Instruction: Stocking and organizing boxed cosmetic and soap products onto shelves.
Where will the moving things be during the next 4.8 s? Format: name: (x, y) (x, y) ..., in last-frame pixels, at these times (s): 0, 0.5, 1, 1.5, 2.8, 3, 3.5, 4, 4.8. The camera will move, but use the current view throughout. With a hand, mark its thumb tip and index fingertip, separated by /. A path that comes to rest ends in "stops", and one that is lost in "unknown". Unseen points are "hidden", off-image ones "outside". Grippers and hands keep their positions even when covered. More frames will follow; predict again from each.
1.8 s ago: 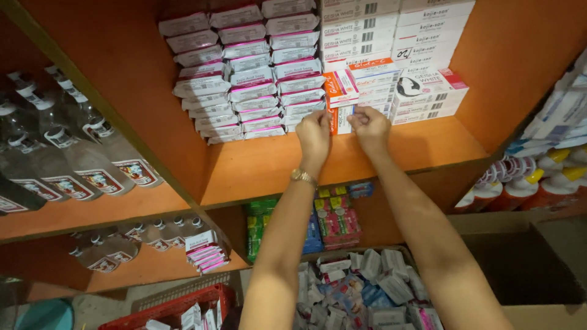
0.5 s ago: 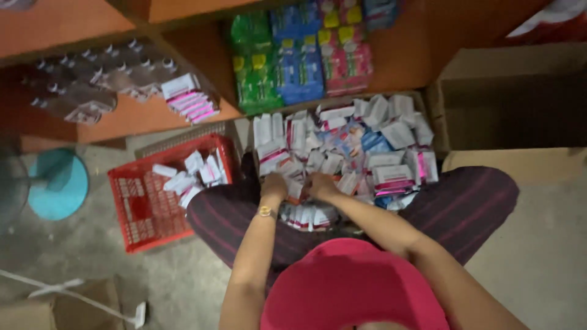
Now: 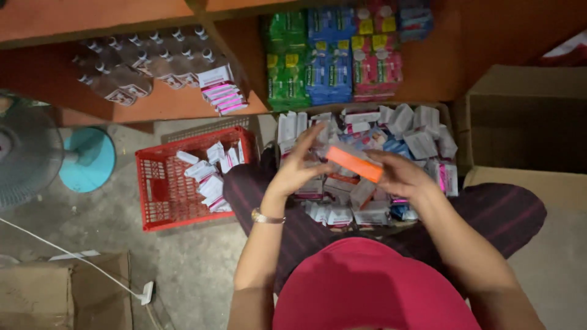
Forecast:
orange and white Gluta-C box with pink stripe: (354, 162) (356, 147) (378, 128) (401, 121) (402, 84) (401, 75) outside outside outside
left hand: (331, 167)/(325, 129) (327, 147)/(322, 121) (367, 155)/(352, 107) (374, 158)/(368, 101) (368, 122)/(362, 107) (369, 110)/(363, 96) outside outside outside
right hand: (373, 160)/(362, 161) (388, 148)/(378, 150) (408, 120)/(393, 129) (440, 113)/(423, 102) (432, 79)/(434, 53) (426, 72)/(422, 57) outside outside outside

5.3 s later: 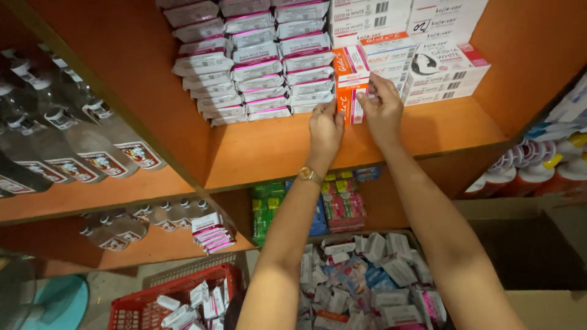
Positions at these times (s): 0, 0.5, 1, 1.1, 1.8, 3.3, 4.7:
orange and white Gluta-C box with pink stripe: (351, 105) (350, 105) (349, 103) (349, 103) (349, 104) hidden (365, 118)
orange and white Gluta-C box with blue stripe: (331, 321) (331, 321) (331, 321) (331, 321) (331, 321) (331, 321) (362, 254)
left hand: (341, 112)/(336, 97) (339, 109)/(325, 83) (335, 106)/(332, 87) (334, 106)/(333, 89) (338, 107)/(332, 90) (313, 307)/(315, 299) (338, 271)/(331, 253)
right hand: (360, 95)/(370, 73) (357, 97)/(368, 76) (358, 96)/(365, 89) (358, 96)/(363, 91) (359, 94)/(366, 77) (381, 299)/(375, 294) (383, 272)/(389, 246)

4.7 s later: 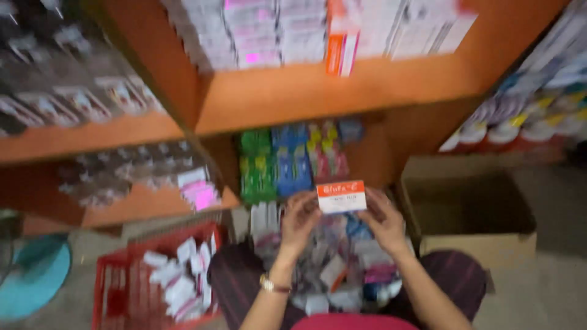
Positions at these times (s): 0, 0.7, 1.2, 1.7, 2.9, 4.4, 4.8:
orange and white Gluta-C box with blue stripe: (341, 197) (395, 69) outside outside hidden hidden hidden
orange and white Gluta-C Kojic Plus box: (334, 272) (334, 272) (334, 272) (334, 272) (334, 272) (354, 241) (342, 226)
left hand: (318, 213)/(313, 197) (355, 92)/(351, 74) outside (363, 4)/outside unknown
right hand: (360, 214)/(366, 191) (414, 94)/(422, 77) outside outside (411, 193)/(411, 185) (359, 233)/(343, 233) (373, 227)/(367, 222)

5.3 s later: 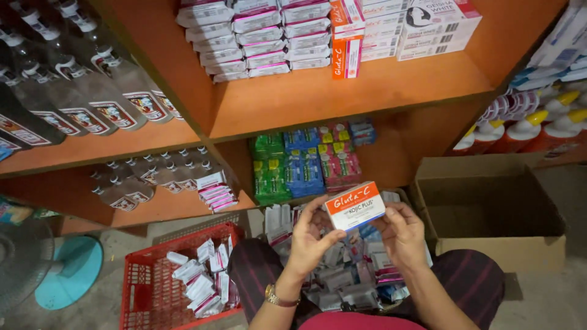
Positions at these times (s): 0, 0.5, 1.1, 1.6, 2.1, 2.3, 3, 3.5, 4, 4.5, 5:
orange and white Gluta-C Kojic Plus box: (355, 206) (352, 196) (353, 172) (355, 27) (337, 13) (338, 17) (340, 5) stops
left hand: (342, 232)/(326, 197) (339, 223)/(328, 207) (339, 200)/(337, 192) (338, 68)/(335, 55) (325, 38)/(321, 27) (327, 35)/(322, 26) (327, 27)/(324, 19) (327, 29)/(324, 19) (292, 14)/outside (291, 21)/(289, 7) (285, 21)/(290, 2)
right hand: (390, 210)/(386, 206) (374, 201)/(376, 187) (373, 195)/(370, 170) (369, 57)/(381, 24) (352, 26)/(354, 6) (355, 27)/(354, 13) (357, 20)/(359, 11) (356, 23)/(358, 18) (352, 30)/(360, 16) (351, 31)/(360, 16) (349, 35)/(359, 16)

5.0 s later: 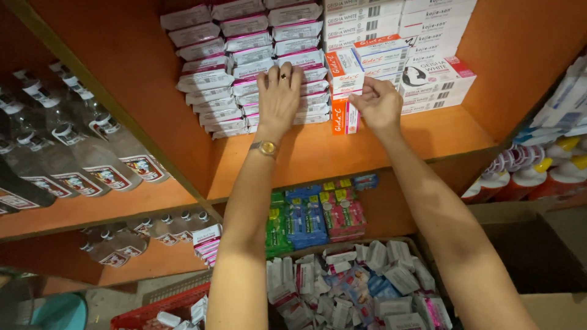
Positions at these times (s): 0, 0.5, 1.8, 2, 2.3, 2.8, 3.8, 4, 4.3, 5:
left hand: (291, 86)/(295, 70) (332, 104)/(328, 93) (315, 126)/(311, 129) (330, 245)/(328, 234) (310, 316)/(311, 310) (266, 312)/(266, 306) outside outside outside outside
right hand: (353, 97)/(362, 80) (352, 100)/(361, 79) (402, 164)/(403, 162) unknown

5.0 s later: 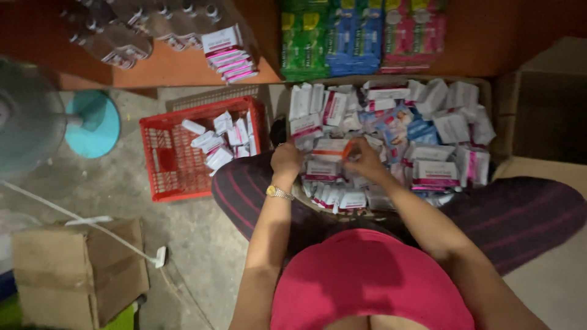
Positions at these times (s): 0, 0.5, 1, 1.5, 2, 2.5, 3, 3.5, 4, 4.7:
orange and white Gluta-C Kojic Plus box: (331, 149) (394, 151) (408, 144) (397, 147) (401, 146) (433, 167) (411, 142) (428, 110) (464, 95) (472, 128)
left hand: (297, 149)/(294, 152) (364, 172)/(362, 127) (370, 146)/(379, 134) (378, 100)/(386, 131) (393, 107)/(368, 127) (404, 195)/(430, 161) (394, 162)/(401, 130) (419, 154)/(418, 96) (421, 119)/(432, 80) (505, 202)/(483, 114)
right hand: (345, 162)/(350, 141) (423, 179)/(425, 134) (455, 160)/(448, 134) (417, 182)/(420, 165) (431, 167)/(410, 149) (429, 172)/(417, 141) (448, 149)/(435, 131) (454, 144)/(450, 114) (506, 124)/(488, 100) (479, 103)/(458, 103)

